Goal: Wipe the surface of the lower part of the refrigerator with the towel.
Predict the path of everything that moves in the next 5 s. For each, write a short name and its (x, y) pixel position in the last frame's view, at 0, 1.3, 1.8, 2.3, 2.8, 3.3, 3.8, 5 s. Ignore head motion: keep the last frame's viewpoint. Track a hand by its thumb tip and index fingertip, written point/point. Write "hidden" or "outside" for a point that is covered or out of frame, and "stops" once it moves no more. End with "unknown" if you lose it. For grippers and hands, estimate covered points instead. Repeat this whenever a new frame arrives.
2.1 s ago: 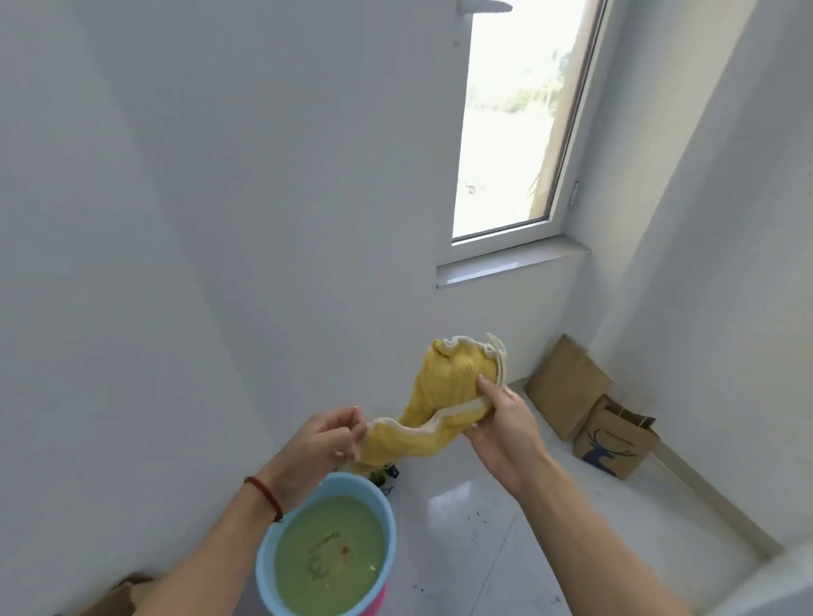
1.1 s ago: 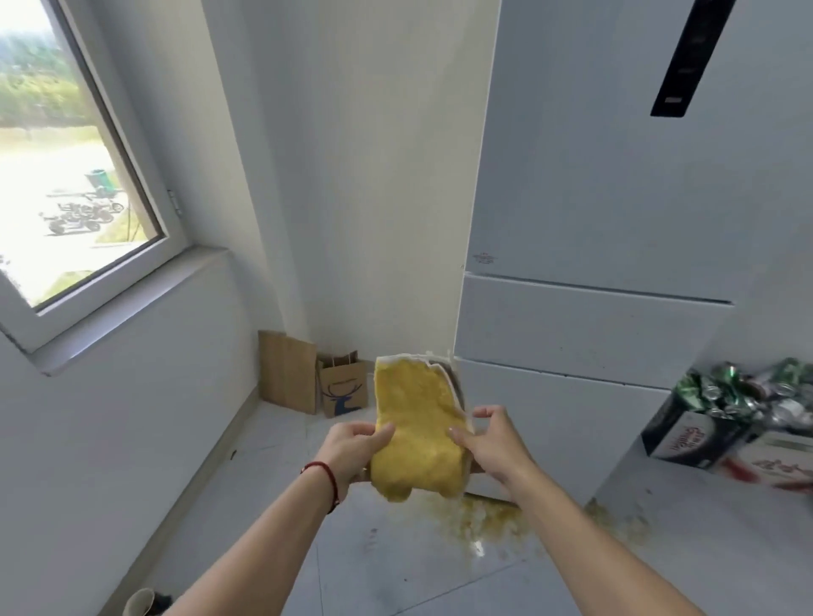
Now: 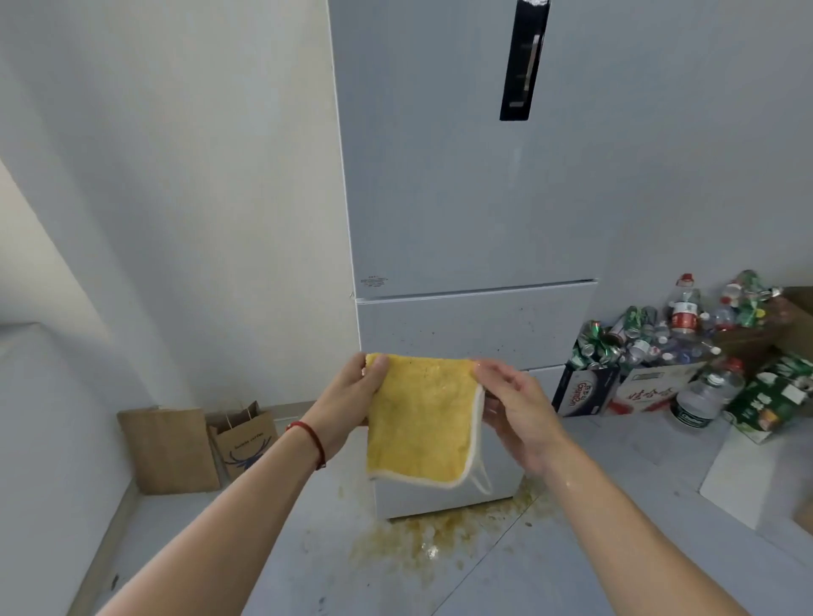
yellow towel with white trim: (423, 419) (385, 314) (378, 332) (390, 369) (487, 362) (504, 333) (525, 299) (511, 347)
left hand: (387, 356)/(391, 372) (340, 303)/(347, 300) (345, 310)/(350, 300) (333, 337)/(336, 340) (349, 355)/(351, 357) (411, 333)/(428, 327) (443, 317)/(455, 314) (436, 370)/(447, 366)
right hand: (478, 361)/(459, 371) (359, 319)/(392, 310) (361, 328)/(390, 329) (387, 352)/(405, 369) (502, 347)/(516, 363) (500, 318)/(532, 325) (501, 303)/(537, 286) (510, 335)/(533, 336)

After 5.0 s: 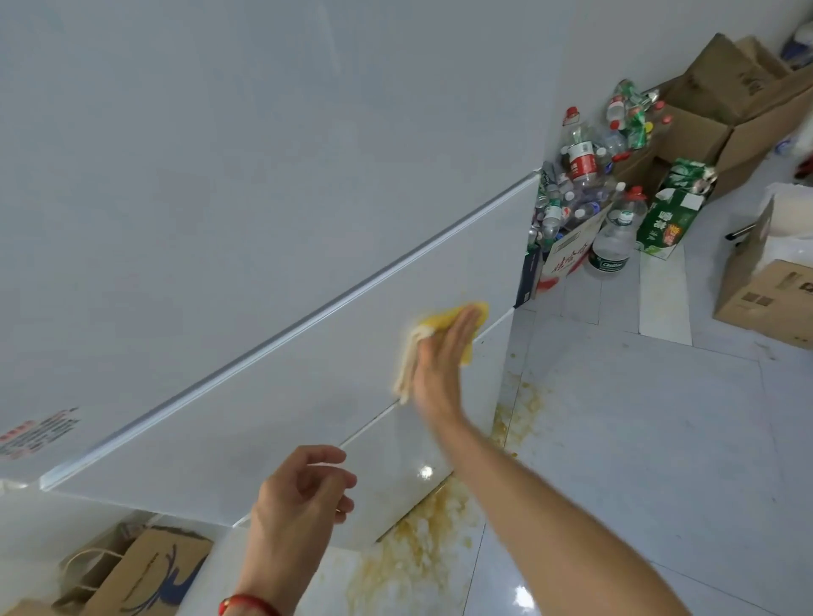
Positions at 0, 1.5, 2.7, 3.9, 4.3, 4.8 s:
yellow towel with white trim: (438, 340) (183, 480) (314, 353) (438, 359) (297, 480) (380, 448)
white bottom refrigerator door: (394, 455) (394, 455) (394, 455) (394, 455) (394, 455) (422, 491)
left hand: (332, 486)/(349, 468) (126, 599)/(140, 580) (111, 580)/outside (229, 521)/(250, 549) (233, 511)/(230, 507) (251, 561)/(243, 554)
right hand: (430, 326)/(463, 304) (215, 446)/(260, 455) (300, 409)/(292, 347) (402, 381)/(414, 336) (281, 535)/(251, 502) (360, 491)/(343, 464)

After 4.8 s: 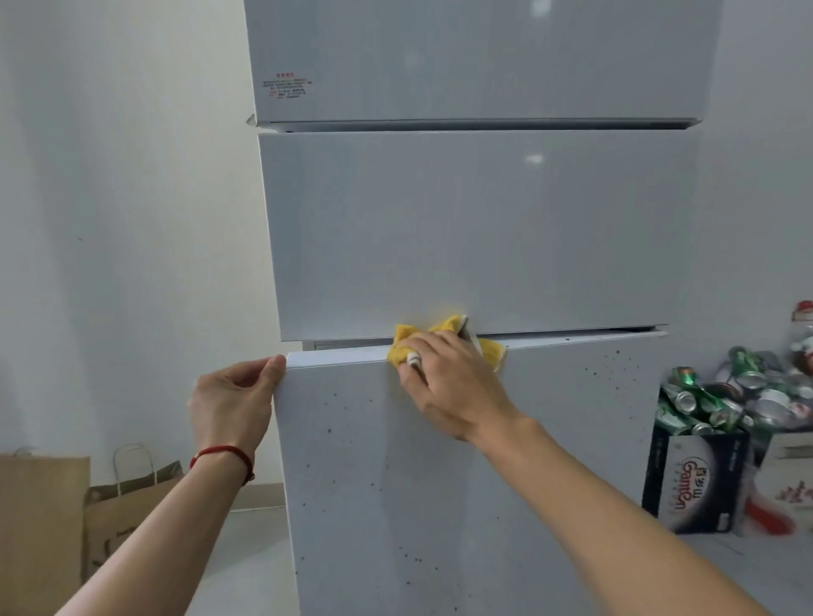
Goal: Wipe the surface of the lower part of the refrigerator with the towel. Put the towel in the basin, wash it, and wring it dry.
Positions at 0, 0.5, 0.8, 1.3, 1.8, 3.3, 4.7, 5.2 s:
yellow towel with white trim: (447, 340) (639, 332) (473, 342) (618, 344) (513, 326) hidden hidden hidden
white bottom refrigerator door: (467, 502) (468, 494) (476, 497) (474, 487) (484, 489) hidden hidden hidden
left hand: (278, 356)/(275, 358) (286, 348)/(283, 353) (285, 350)/(284, 355) (290, 343)/(300, 360) (302, 415)/(269, 370) unknown
right hand: (405, 360)/(402, 353) (633, 323)/(628, 342) (433, 350)/(434, 360) (603, 345)/(595, 344) (492, 338)/(483, 335) unknown

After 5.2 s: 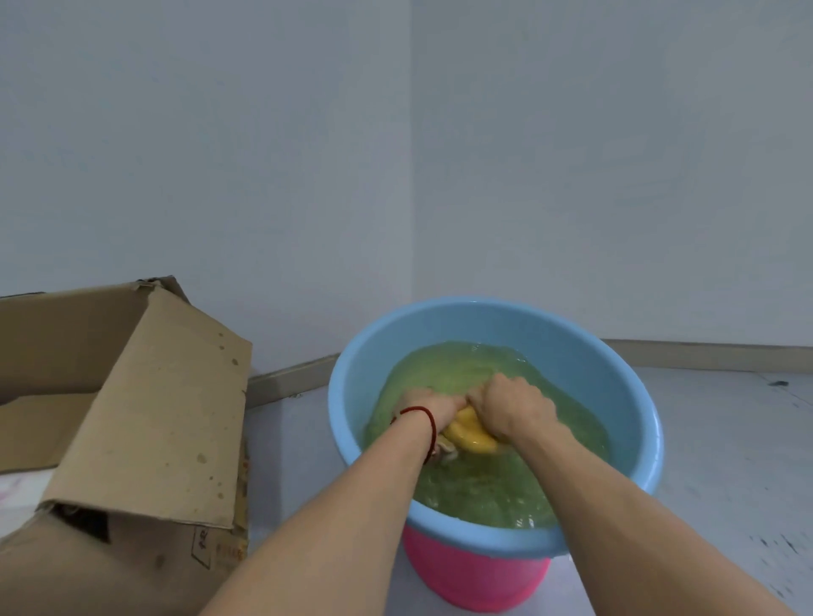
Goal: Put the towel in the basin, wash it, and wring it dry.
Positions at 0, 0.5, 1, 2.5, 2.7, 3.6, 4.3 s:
yellow towel with white trim: (467, 432) (468, 429) (483, 441) (472, 433) (468, 431) (472, 355) (502, 352)
left hand: (479, 390)/(456, 414) (456, 390)/(463, 423) (443, 405)/(441, 430) (456, 381)/(439, 406) (464, 391)/(463, 428) (491, 310)/(492, 318) (528, 405)/(523, 387)
right hand: (479, 385)/(487, 401) (463, 374)/(454, 416) (499, 385)/(521, 392) (493, 394)/(505, 389) (454, 375)/(454, 407) (478, 380)/(473, 349) (520, 340)/(503, 320)

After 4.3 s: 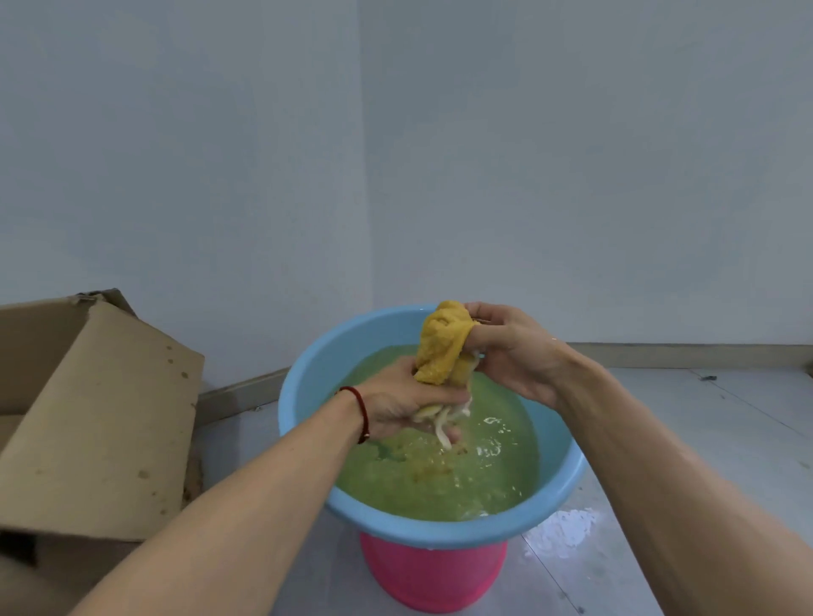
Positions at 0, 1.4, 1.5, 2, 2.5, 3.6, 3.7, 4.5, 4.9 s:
yellow towel with white trim: (445, 356) (426, 386) (427, 400) (434, 397) (437, 410) (433, 407) (432, 404) (444, 390) (448, 375)
left hand: (469, 405)/(467, 388) (404, 376)/(405, 374) (410, 428)/(398, 419) (412, 410)/(419, 399) (411, 407)/(413, 409) (410, 375)/(427, 374) (403, 394)/(417, 390) (423, 423)/(423, 408) (447, 406)/(438, 390)
right hand: (458, 344)/(443, 326) (415, 428)/(426, 429) (435, 429)/(444, 419) (433, 400)/(435, 390) (441, 440)/(455, 437) (418, 448)/(389, 419) (414, 448)/(410, 433) (450, 398)/(454, 371) (452, 398)/(459, 365)

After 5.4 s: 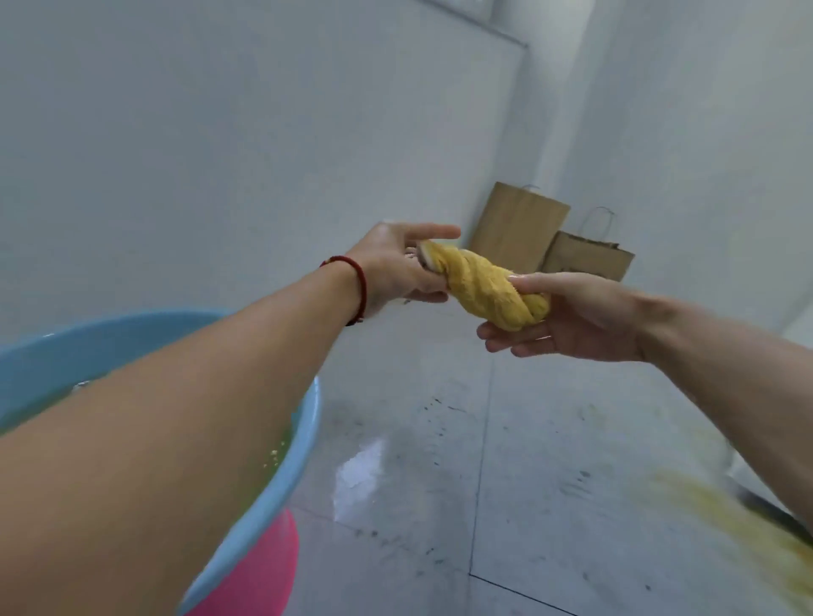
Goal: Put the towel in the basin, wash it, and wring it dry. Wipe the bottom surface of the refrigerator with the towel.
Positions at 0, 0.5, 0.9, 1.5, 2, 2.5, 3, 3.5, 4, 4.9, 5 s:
yellow towel with white trim: (483, 286) (557, 314) (664, 283) outside outside outside outside outside outside outside outside
left hand: (450, 293)/(461, 244) (556, 304)/(544, 281) (656, 282)/(643, 270) outside outside outside outside outside outside outside outside
right hand: (514, 286)/(486, 309) (576, 320)/(556, 315) (685, 307)/(669, 282) outside outside outside outside outside outside outside outside

